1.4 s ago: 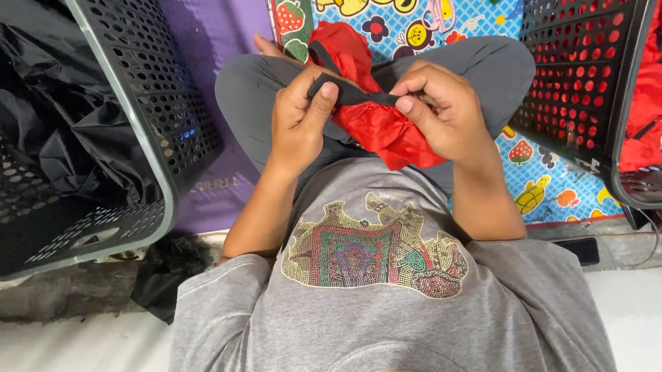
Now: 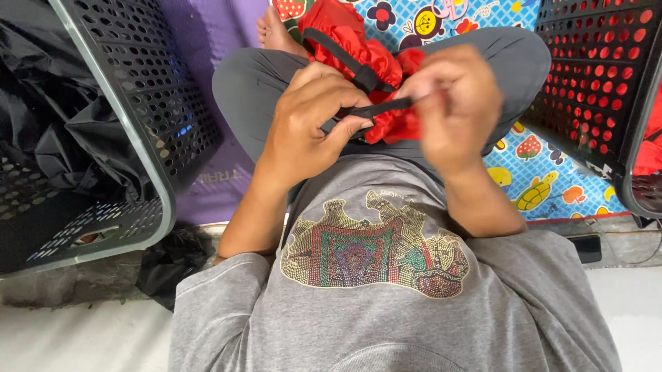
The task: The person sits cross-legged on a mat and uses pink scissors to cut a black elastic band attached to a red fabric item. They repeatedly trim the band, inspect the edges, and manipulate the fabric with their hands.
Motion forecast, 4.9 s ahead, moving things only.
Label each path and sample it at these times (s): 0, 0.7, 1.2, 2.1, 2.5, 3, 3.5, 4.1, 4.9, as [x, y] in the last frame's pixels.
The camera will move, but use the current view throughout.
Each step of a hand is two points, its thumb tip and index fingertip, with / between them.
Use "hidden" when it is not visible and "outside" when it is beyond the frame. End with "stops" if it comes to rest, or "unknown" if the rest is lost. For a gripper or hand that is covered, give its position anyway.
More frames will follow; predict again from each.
red fabric item with black elastic band: [362, 70] [362, 65] [385, 60] [351, 61] [354, 66] [341, 57] [340, 59] [366, 46] [337, 40]
left hand: [370, 124]/[365, 109] [360, 123]/[361, 107] [363, 102]/[345, 115] [356, 102]/[350, 128] [352, 102]/[349, 126] [362, 109]/[353, 125] [354, 104]/[348, 118] [360, 92]/[363, 93] [357, 88]/[358, 92]
right hand: [415, 79]/[410, 90] [380, 117]/[380, 88] [407, 96]/[419, 116] [372, 117]/[370, 114] [416, 124]/[400, 121] [376, 115]/[381, 111] [371, 120]/[387, 105] [378, 108]/[389, 102] [384, 82]/[386, 70]

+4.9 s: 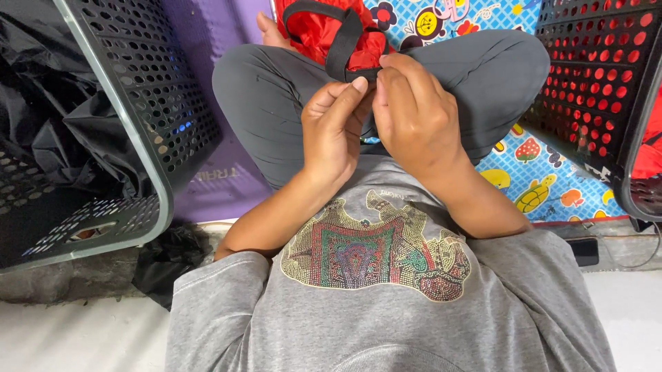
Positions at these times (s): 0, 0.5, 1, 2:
left hand: [356, 88]/[357, 92] [351, 86]/[355, 92] [351, 91]/[351, 99] [342, 90]/[342, 96]

